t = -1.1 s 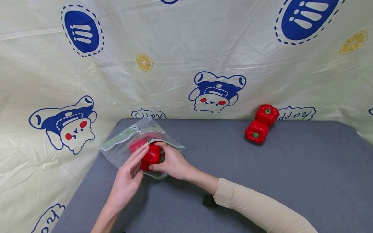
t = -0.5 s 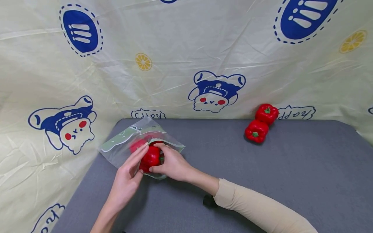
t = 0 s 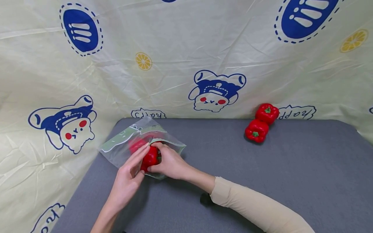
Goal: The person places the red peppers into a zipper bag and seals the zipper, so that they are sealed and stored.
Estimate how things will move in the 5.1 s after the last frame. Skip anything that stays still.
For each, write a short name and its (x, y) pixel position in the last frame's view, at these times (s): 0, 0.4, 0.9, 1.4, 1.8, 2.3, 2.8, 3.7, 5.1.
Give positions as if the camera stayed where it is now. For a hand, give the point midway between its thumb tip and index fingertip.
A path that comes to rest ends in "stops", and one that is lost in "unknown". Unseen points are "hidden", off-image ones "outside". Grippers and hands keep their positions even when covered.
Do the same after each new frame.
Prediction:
red bell pepper: (150, 157) (151, 158) (155, 152) stops
right hand: (157, 156) (157, 157) (160, 150) (163, 147) (165, 153) (181, 160) (204, 155) (247, 147) (266, 127)

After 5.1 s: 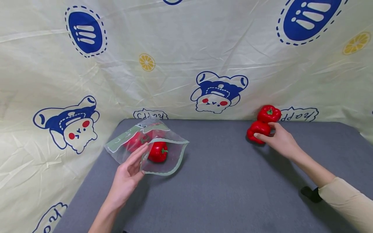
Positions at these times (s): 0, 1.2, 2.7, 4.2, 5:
red bell pepper: (258, 132) (253, 129) (243, 140) (194, 159) (167, 162)
right hand: (268, 129) (258, 128) (251, 140) (206, 157) (178, 161)

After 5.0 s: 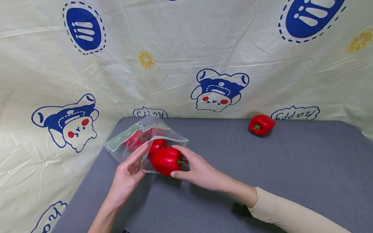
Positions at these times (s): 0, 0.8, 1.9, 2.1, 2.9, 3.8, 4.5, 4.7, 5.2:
red bell pepper: (157, 147) (154, 139) (147, 134) (147, 134) (146, 136) stops
red bell pepper: (167, 161) (160, 156) (158, 152) (157, 153) (154, 157) stops
red bell pepper: (136, 140) (134, 140) (129, 140) (128, 141) stops
right hand: (178, 160) (169, 154) (164, 150) (161, 152) (162, 153) (185, 154) (212, 149) (221, 148) (243, 146)

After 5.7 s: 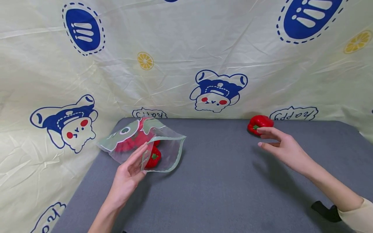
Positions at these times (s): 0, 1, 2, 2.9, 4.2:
red bell pepper: (261, 125) (261, 125) (261, 123) (260, 123) (218, 143)
right hand: (263, 136) (269, 124) (265, 116) (265, 120) (226, 146)

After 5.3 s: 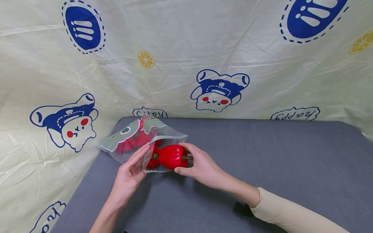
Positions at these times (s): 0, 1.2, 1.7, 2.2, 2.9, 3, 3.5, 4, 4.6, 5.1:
red bell pepper: (145, 136) (144, 132) (141, 130) (138, 128) (142, 129) stops
red bell pepper: (151, 157) (142, 153) (137, 153) (133, 152) (138, 154) stops
red bell pepper: (173, 157) (166, 149) (165, 146) (162, 142) (167, 145) stops
left hand: (157, 157) (160, 159) (160, 159) (160, 161) (161, 160) (161, 160) (162, 161) (164, 163) (150, 176) (148, 188)
right hand: (184, 156) (173, 150) (172, 148) (168, 145) (173, 146) (174, 147) (180, 152) (181, 162) (175, 173) (169, 184)

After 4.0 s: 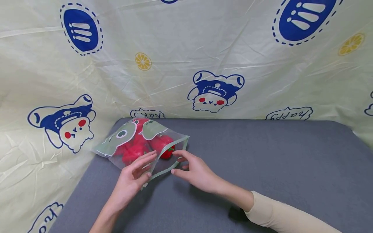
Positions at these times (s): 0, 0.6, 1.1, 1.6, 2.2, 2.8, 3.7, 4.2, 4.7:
left hand: (161, 163) (148, 175) (146, 187) (152, 187) (155, 187) (154, 186) (153, 188) (154, 187) (153, 183)
right hand: (178, 161) (173, 172) (166, 183) (159, 186) (155, 186) (156, 184) (164, 175) (170, 167) (175, 160)

